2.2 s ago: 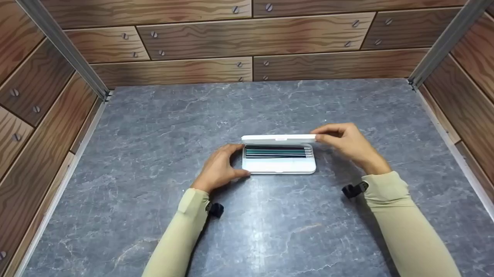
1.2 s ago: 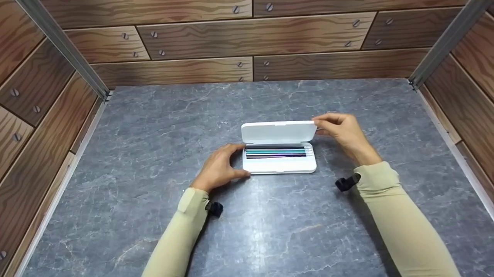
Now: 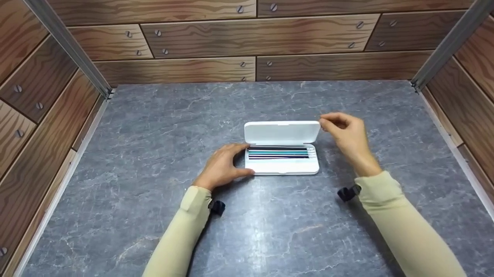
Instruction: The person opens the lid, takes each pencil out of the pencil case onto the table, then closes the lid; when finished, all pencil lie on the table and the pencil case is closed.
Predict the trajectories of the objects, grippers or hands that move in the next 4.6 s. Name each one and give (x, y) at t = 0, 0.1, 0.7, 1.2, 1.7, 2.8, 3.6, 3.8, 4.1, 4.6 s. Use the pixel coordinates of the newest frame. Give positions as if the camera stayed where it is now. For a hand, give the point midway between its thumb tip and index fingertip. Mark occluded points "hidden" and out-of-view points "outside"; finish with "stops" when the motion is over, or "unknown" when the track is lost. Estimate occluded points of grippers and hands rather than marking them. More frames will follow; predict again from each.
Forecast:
teal pencil: hidden hidden hidden hidden (279, 151) (280, 152) (332, 136) (331, 146) (329, 155) (329, 156)
right hand: (325, 122) (328, 124) (301, 153) (299, 154) (297, 156) (299, 159) (339, 149) (338, 157) (335, 164) (334, 166)

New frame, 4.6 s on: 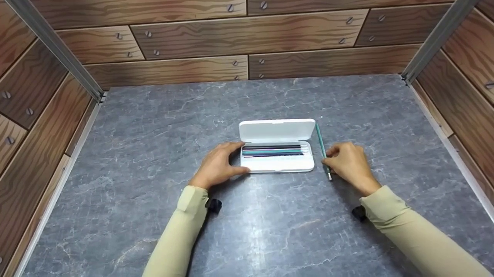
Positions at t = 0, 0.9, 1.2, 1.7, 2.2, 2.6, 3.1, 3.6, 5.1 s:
black pencil: hidden hidden hidden hidden hidden hidden hidden (274, 148) (332, 143)
right hand: (329, 161) (295, 153) (295, 153) (295, 152) (294, 153) (294, 153) (294, 154) (296, 154) (338, 154)

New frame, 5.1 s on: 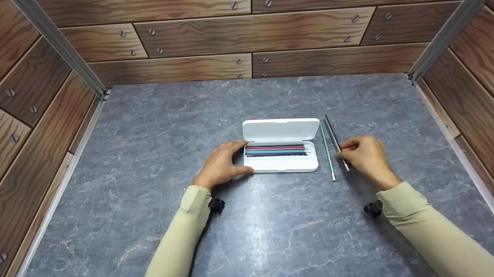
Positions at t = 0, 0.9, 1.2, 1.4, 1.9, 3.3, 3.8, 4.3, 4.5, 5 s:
teal pencil: (278, 151) (278, 151) (278, 151) (278, 151) (278, 151) (277, 151) (281, 144) (306, 123) (319, 122) (338, 136)
right hand: (342, 154) (337, 161) (336, 161) (337, 156) (307, 150) (299, 156) (304, 152) (324, 139) (332, 138) (347, 149)

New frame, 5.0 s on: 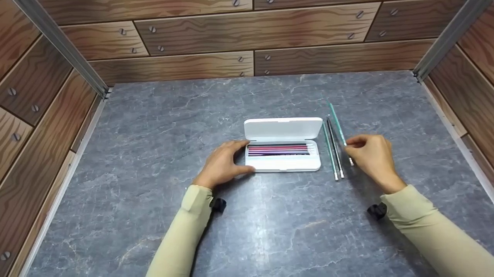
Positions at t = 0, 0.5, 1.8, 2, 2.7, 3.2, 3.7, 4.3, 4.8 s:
teal pencil: (341, 135) (340, 144) stops
black pencil: hidden hidden hidden hidden (278, 153) (279, 153) (295, 134) (345, 133) (347, 146)
right hand: (350, 148) (348, 156) (323, 144) (306, 152) (300, 156) (300, 157) (316, 146) (353, 146) (352, 156)

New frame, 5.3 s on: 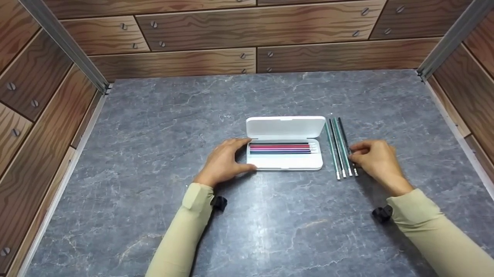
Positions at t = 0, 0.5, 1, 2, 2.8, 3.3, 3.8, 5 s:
dark blue pencil: (281, 152) (281, 152) (281, 152) (281, 153) (299, 137) (354, 129) (353, 144) (352, 145)
right hand: (354, 156) (327, 143) (306, 154) (306, 157) (320, 150) (362, 148) (359, 159) (330, 141)

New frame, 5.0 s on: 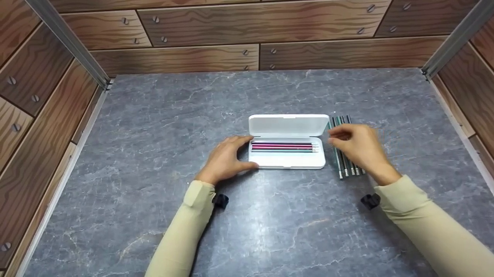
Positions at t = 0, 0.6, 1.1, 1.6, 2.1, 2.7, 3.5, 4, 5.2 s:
red pencil: hidden hidden (282, 146) (283, 147) (283, 149) (283, 147) (360, 121) (363, 142) (360, 143)
right hand: (333, 140) (305, 149) (303, 150) (302, 152) (302, 154) (302, 153) (368, 136) (368, 152) (344, 135)

